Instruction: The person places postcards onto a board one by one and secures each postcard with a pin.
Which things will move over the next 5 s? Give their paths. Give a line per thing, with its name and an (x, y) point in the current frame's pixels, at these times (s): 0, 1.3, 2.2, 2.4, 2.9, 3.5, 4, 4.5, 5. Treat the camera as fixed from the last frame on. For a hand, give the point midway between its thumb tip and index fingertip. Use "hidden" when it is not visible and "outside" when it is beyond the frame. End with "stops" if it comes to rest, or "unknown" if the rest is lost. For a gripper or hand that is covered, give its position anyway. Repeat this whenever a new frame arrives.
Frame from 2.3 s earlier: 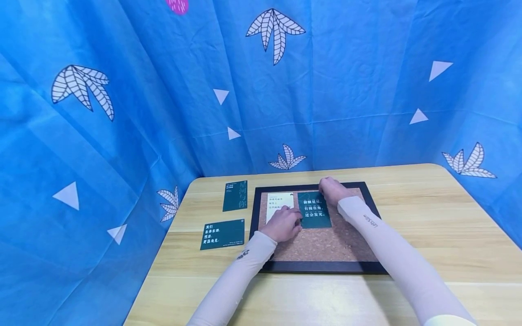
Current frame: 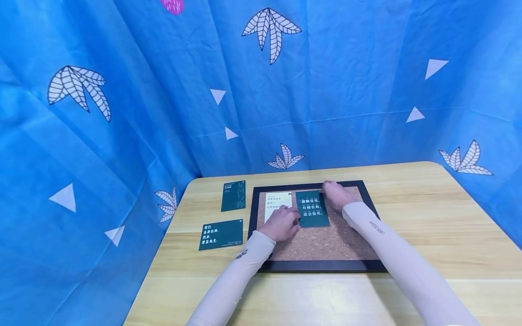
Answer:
right hand: (320, 193) (320, 197) (320, 199) (321, 197) (334, 190) (363, 199) (367, 204) stops

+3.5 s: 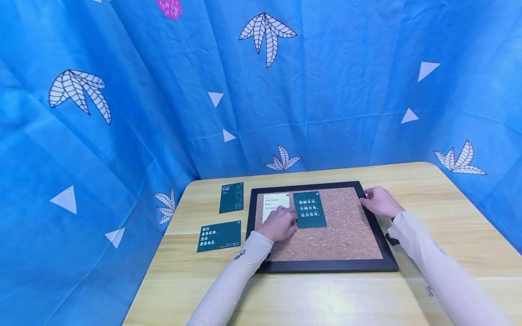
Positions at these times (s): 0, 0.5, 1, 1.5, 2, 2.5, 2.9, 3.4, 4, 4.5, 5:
left hand: (295, 224) (295, 224) (296, 224) (295, 223) (275, 201) (239, 188) (226, 192) (223, 200) (228, 205) (224, 209) (220, 211)
right hand: (359, 199) (363, 204) (367, 206) stops

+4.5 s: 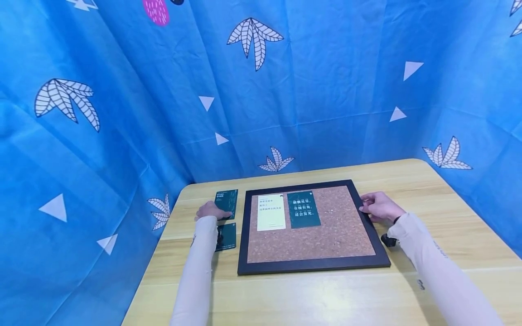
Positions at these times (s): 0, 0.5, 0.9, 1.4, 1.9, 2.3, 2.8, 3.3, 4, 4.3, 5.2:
dark green postcard with large outlined characters: (225, 205) (225, 208) (224, 209) (224, 209) (221, 208) (220, 208) (219, 206) (220, 204) (225, 201) (229, 199) (250, 193)
left hand: (218, 212) (214, 214) (213, 214) (212, 216) (209, 215) (205, 213) (205, 210) (205, 209) (212, 206) (216, 202) (236, 195)

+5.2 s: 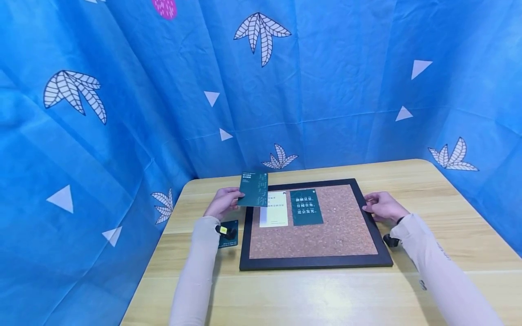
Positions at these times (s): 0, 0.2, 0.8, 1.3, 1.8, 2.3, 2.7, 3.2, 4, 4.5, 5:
dark green postcard with large outlined characters: (254, 189) (260, 190) (274, 190) (287, 189) (299, 191) (308, 194) (317, 197) (324, 203) (330, 204) (334, 206) (334, 205)
left hand: (240, 192) (246, 191) (259, 192) (273, 192) (284, 194) (295, 198) (304, 203) (312, 207) (316, 209) (320, 209) (320, 210)

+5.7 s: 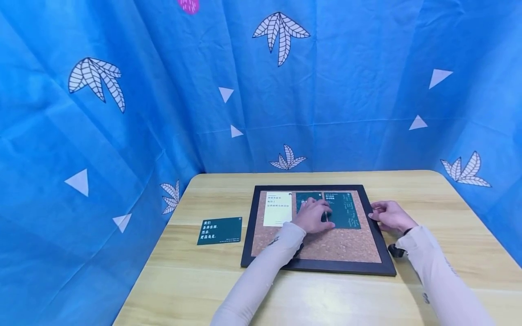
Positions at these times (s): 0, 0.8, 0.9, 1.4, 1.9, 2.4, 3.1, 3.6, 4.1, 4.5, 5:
right hand: (369, 212) (369, 212) (369, 211) (368, 211) (368, 211) (370, 210) (394, 228) (404, 256) (414, 283) (420, 297) (424, 298)

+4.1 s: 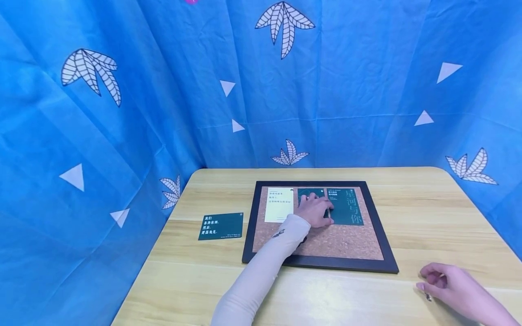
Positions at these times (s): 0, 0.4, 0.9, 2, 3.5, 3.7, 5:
small metal pin: (430, 299) hidden hidden (422, 273) (396, 223) (393, 219) (372, 190)
right hand: (416, 282) (423, 296) (427, 297) (419, 274) (394, 226) (391, 220) (371, 192)

